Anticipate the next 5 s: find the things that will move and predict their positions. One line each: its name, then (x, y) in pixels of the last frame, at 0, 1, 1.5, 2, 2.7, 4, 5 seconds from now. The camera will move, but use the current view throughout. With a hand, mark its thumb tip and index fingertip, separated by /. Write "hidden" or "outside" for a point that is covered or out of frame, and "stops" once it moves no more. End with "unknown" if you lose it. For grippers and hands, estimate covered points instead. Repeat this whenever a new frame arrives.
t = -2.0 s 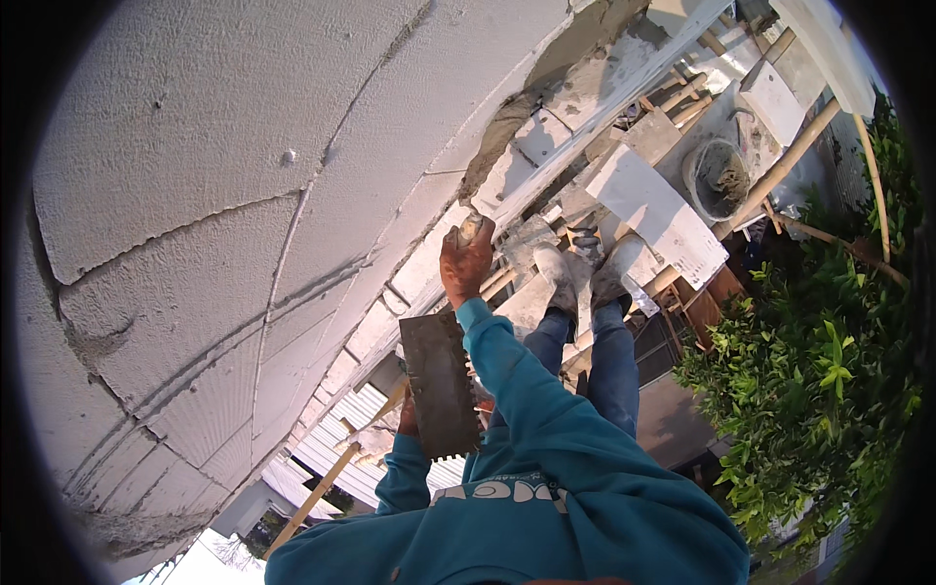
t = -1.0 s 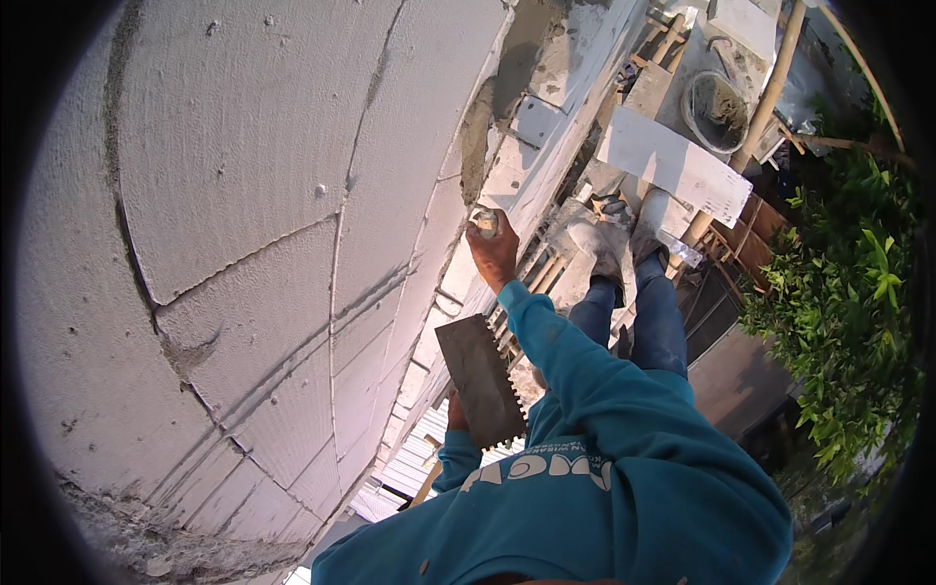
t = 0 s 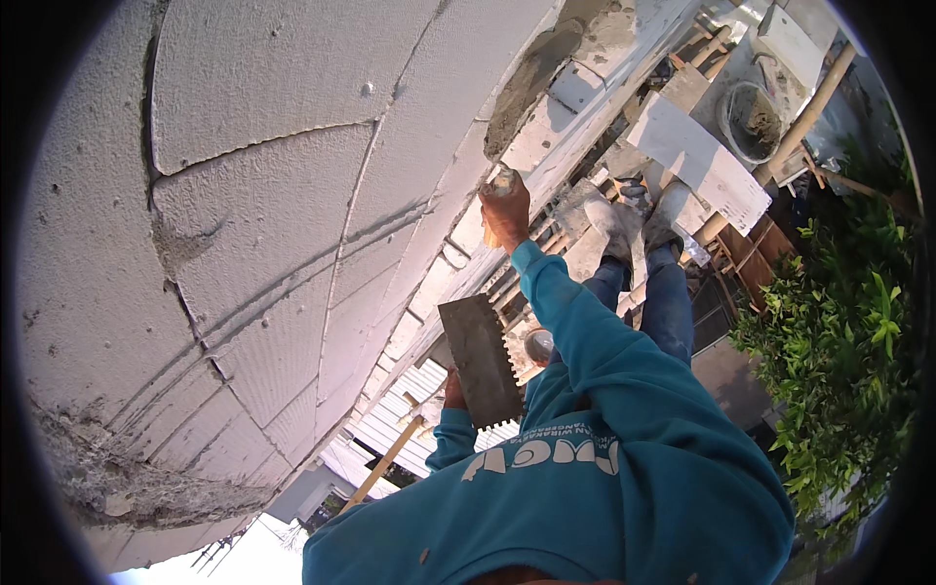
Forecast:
notched rectangular trowel: hidden hidden hidden (478, 352) (540, 245) (643, 82) (541, 221)
pointed masonry trowel with wooden handle: (500, 178) (506, 187) (451, 221) (450, 216) (603, 183) (733, 244) (733, 138)
right hand: (483, 187)/(494, 179) (485, 194)/(495, 187) (436, 228)/(456, 221) (435, 226)/(460, 217) (659, 268)/(673, 236) (682, 330)/(678, 341) (694, 223)/(688, 227)

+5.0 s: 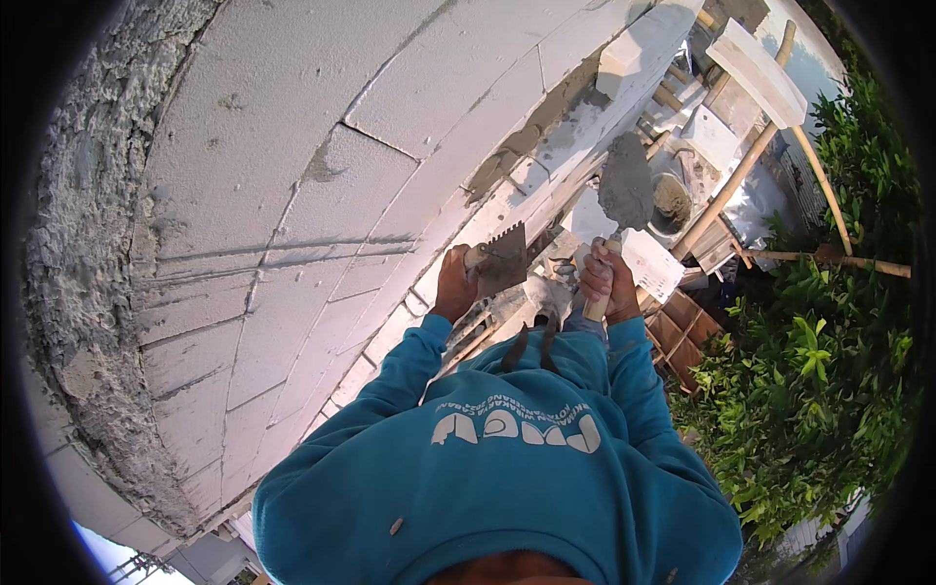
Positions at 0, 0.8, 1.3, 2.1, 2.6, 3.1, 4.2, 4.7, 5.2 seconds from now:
notched rectangular trowel: (497, 260) (407, 372) (406, 404) (412, 391) (420, 376) (431, 347) (447, 357) (458, 354) (454, 354)
pointed masonry trowel with wooden handle: (623, 193) (495, 199) (498, 197) (529, 184) (509, 206) (578, 207) (674, 221) (604, 130) (611, 132)
left hand: (473, 271)/(468, 249) (394, 383)/(382, 376) (399, 410)/(387, 405) (399, 406)/(387, 400) (411, 392)/(398, 386) (421, 351)/(410, 341) (437, 358)/(430, 352) (449, 358)/(442, 354) (446, 359)/(435, 350)
right hand: (600, 247)/(597, 251) (480, 205)/(493, 207) (482, 202)/(489, 197) (524, 184)/(531, 186) (494, 214)/(502, 215) (572, 255)/(582, 251) (671, 257)/(674, 254) (597, 176)/(610, 165) (610, 181)/(620, 170)

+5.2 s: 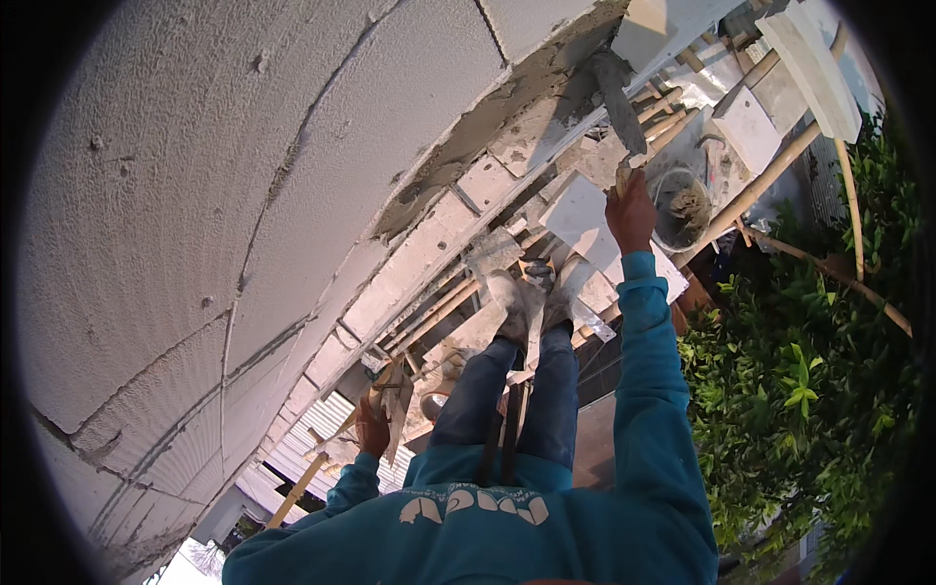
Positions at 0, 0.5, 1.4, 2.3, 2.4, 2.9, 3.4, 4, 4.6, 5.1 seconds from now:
notched rectangular trowel: (392, 401) (395, 405) (389, 400) (398, 405) (396, 409) (398, 406) (395, 403) (381, 435) (375, 430) (374, 420)
pointed masonry trowel with wooden handle: (622, 117) (559, 169) (519, 203) (682, 222) (674, 225) (677, 231) (665, 252) (466, 217) (437, 250) (471, 300)
left hand: (383, 408)/(371, 397) (383, 412)/(369, 400) (378, 407)/(368, 398) (389, 406)/(381, 397) (387, 411)/(379, 404) (387, 412)/(375, 404) (388, 413)/(379, 407) (372, 438)/(362, 432) (369, 435)/(354, 427) (368, 427)/(356, 421)
right hand: (610, 193)/(627, 179) (564, 242)/(577, 219) (540, 260)/(547, 235) (675, 247)/(684, 250) (662, 248)/(672, 249) (668, 276)/(670, 280) (639, 316)/(643, 313) (439, 285)/(461, 276) (439, 286)/(422, 291) (484, 349)/(484, 356)

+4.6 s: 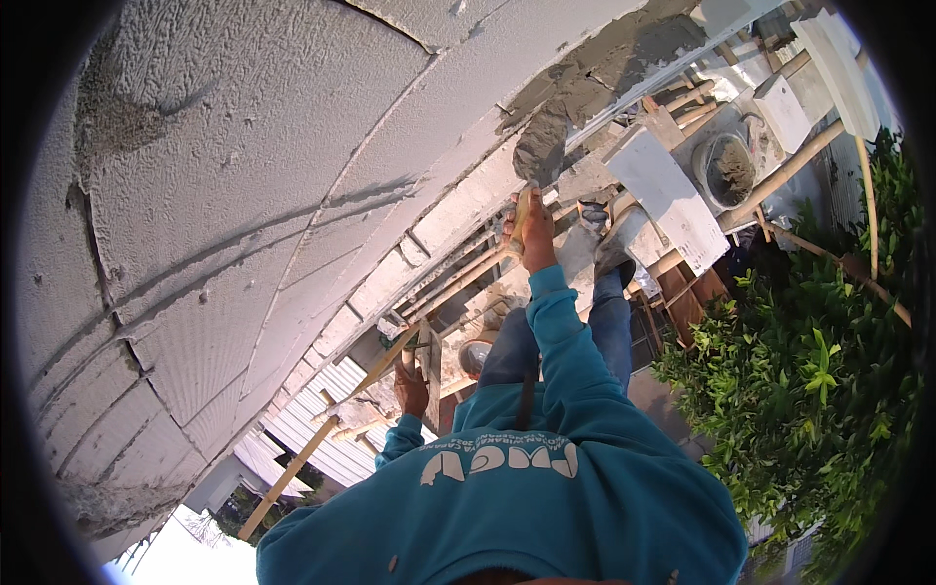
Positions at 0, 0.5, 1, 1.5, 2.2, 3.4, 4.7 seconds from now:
notched rectangular trowel: (426, 363) (428, 349) (436, 358) (449, 352) (448, 342) (421, 368) (422, 394)
pointed masonry trowel with wooden handle: (540, 154) (560, 214) (741, 203) (724, 200) (718, 199) (551, 154) (549, 207)
left hand: (419, 368)/(400, 358) (421, 355)/(407, 349) (428, 357)/(417, 351) (440, 354)/(430, 344) (441, 342)/(430, 331) (414, 373)/(395, 362) (413, 397)/(401, 392)
right hand: (539, 188)/(516, 196) (571, 264)/(567, 275) (738, 224)/(743, 225) (720, 214)/(724, 218) (710, 236)/(713, 237) (516, 214)/(541, 210) (533, 249)/(539, 250)

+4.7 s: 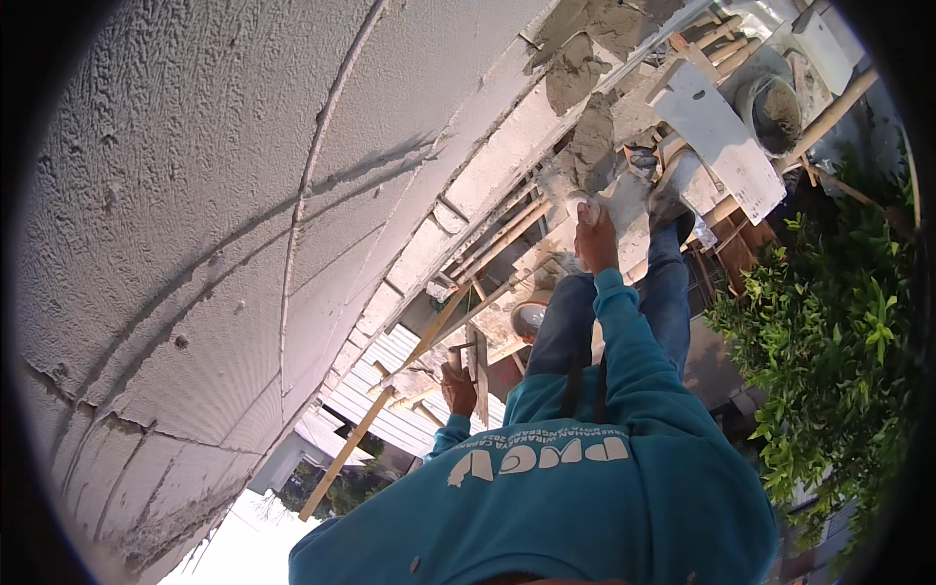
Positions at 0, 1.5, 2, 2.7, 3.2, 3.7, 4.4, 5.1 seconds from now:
notched rectangular trowel: (474, 366) (478, 326) (461, 312) (429, 301) (429, 276) (582, 191) (717, 73) (733, 96)
pointed masonry trowel with wooden handle: (591, 151) (638, 76) (563, 121) (518, 117) (624, 153) (759, 235) (796, 121) (782, 117)
left hand: (465, 370)/(452, 366) (470, 330)/(448, 322) (456, 318)/(437, 314) (422, 315)/(405, 314) (421, 296)/(404, 291) (560, 230)/(549, 200) (714, 89)/(725, 82) (750, 80)/(749, 59)
right hand: (580, 199)/(586, 199) (656, 133)/(667, 129) (572, 153)/(565, 171) (521, 113)/(479, 131) (625, 186)/(601, 204) (734, 273)/(736, 270) (812, 162)/(815, 157) (790, 147)/(793, 143)

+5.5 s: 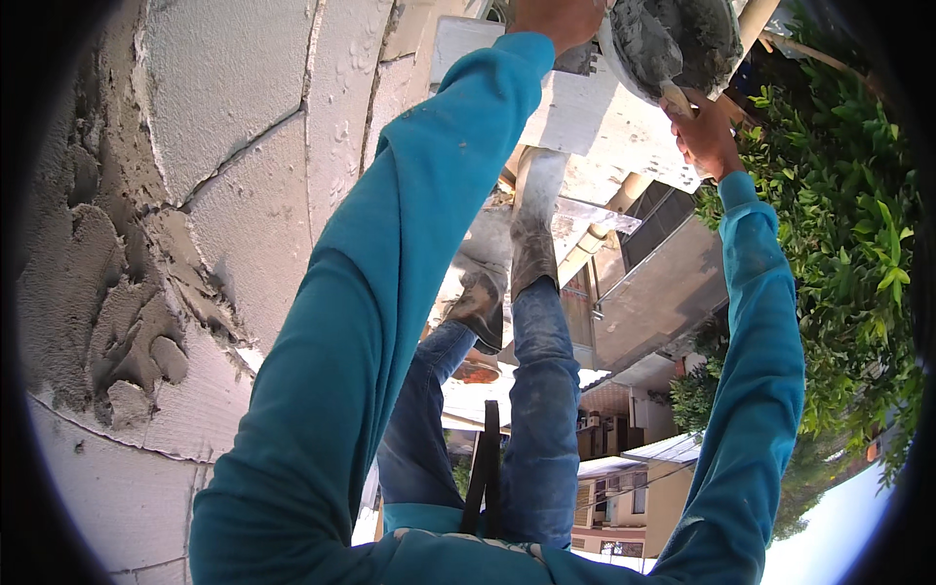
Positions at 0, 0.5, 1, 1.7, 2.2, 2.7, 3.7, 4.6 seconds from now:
notched rectangular trowel: (570, 51) (455, 77) (419, 242) (398, 281) (393, 286) (393, 267) (400, 255) (419, 264)
pointed masonry trowel with wooden handle: (651, 51) (692, 119) (691, 176) (571, 125) (534, 118) (685, 152) (642, 190) (684, 65)
left hand: (587, 3)/outside (429, 81)/(466, 34) (401, 280)/(416, 245) (390, 315)/(397, 293) (386, 319)/(394, 299) (379, 296)/(392, 279) (386, 286)/(398, 266) (414, 296)/(425, 271)
right hand: (665, 105)/(670, 103) (668, 208)/(670, 193) (651, 219)/(665, 219) (577, 161)/(551, 186) (559, 164)/(579, 169) (672, 183)/(660, 200) (632, 223)/(608, 232) (699, 97)/(709, 89)

